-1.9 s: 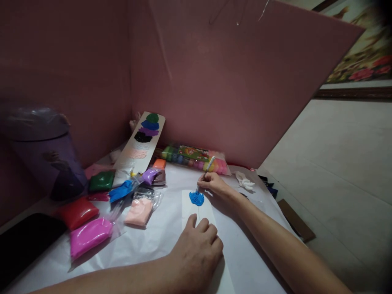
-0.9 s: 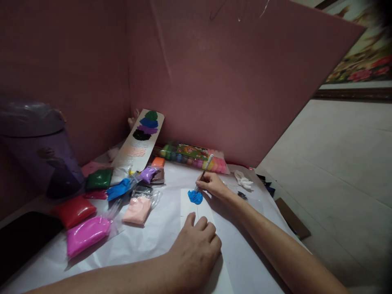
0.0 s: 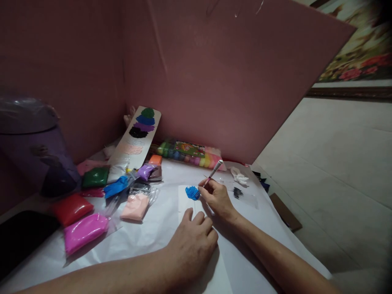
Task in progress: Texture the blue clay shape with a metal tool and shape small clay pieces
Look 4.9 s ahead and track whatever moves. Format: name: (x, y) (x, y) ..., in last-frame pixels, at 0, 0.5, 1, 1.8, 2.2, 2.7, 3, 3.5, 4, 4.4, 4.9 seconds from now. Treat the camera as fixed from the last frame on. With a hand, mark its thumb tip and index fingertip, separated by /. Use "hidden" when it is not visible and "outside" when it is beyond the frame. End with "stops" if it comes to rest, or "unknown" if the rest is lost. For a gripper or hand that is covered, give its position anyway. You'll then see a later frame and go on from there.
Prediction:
right hand: (200, 187)/(199, 188) (202, 188)/(198, 189) (205, 185)/(202, 188) (202, 183)/(199, 184) (205, 177)/(203, 179) (201, 180)/(199, 182) (201, 177)/(200, 179) (200, 177)/(199, 180) (200, 180)/(198, 182) (206, 177)/(205, 179) (200, 177)/(199, 179)

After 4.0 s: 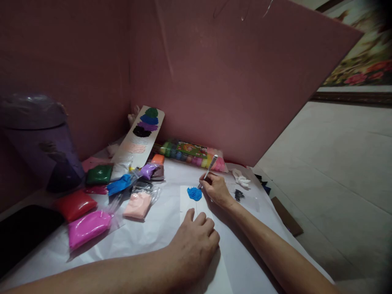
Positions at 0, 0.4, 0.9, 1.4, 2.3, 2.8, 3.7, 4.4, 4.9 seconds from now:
small metal fork: (208, 171) (217, 171) (210, 170) (212, 171) (221, 166) (194, 170) (186, 179) (184, 177) (182, 175)
left hand: (213, 249)/(210, 243) (213, 251)/(210, 244) (211, 251)/(210, 242) (212, 252)/(210, 243) (215, 216)/(216, 215) (205, 171)/(199, 182) (196, 176)/(194, 185) (193, 176)/(192, 185) (190, 174)/(189, 179)
right hand: (202, 180)/(200, 182) (208, 177)/(207, 180) (202, 178)/(201, 180) (203, 180)/(203, 181) (206, 173)/(202, 182) (209, 173)/(203, 185) (206, 172)/(203, 188) (205, 173)/(204, 192) (204, 173)/(203, 191)

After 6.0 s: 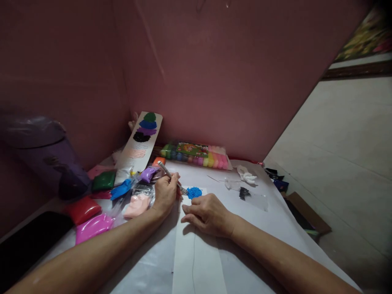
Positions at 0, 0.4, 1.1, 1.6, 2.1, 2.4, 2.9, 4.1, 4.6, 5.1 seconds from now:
small metal fork: (172, 177) (177, 177) (178, 175) (176, 174) (177, 174) (180, 175) (177, 174) (175, 174) (175, 174) (178, 174)

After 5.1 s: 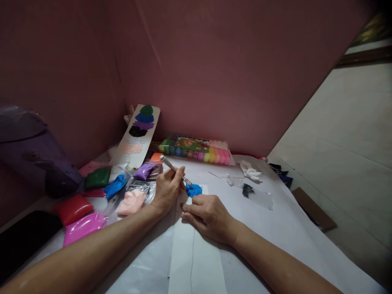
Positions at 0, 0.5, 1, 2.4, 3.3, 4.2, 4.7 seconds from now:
small metal fork: (176, 171) (175, 170) (185, 189) (215, 137) (198, 166) stops
left hand: (185, 167)/(185, 176) (184, 168)/(185, 174) (196, 187)/(199, 190) (214, 235)/(201, 233) (216, 231)/(203, 231) stops
right hand: (185, 215)/(186, 215) (185, 215)/(186, 215) (202, 194)/(199, 184) (204, 148)/(210, 152) (192, 174)/(193, 178) (195, 168)/(198, 173) (192, 171)/(193, 175)

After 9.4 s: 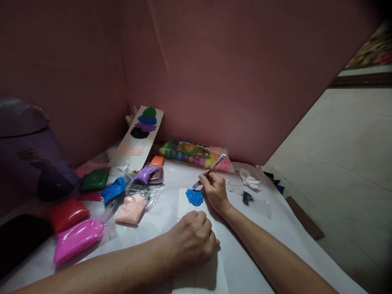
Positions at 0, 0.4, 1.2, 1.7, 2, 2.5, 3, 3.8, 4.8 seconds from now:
small metal fork: (209, 171) (204, 172) (206, 172) (205, 173) (204, 174) (203, 175) (213, 170) (227, 161) (185, 179)
left hand: (219, 239)/(206, 240) (220, 241)/(207, 240) (219, 241)/(206, 241) (220, 240)/(206, 241) (220, 240)/(207, 241) (219, 240)/(207, 240) (219, 238)/(206, 240) (218, 239)/(207, 240) (196, 181)/(194, 190)
right hand: (200, 175)/(200, 179) (195, 177)/(195, 180) (196, 176)/(195, 180) (195, 177)/(195, 181) (194, 179)/(194, 183) (193, 181)/(193, 184) (204, 174)/(202, 174) (213, 161)/(214, 167) (204, 193)/(200, 172)

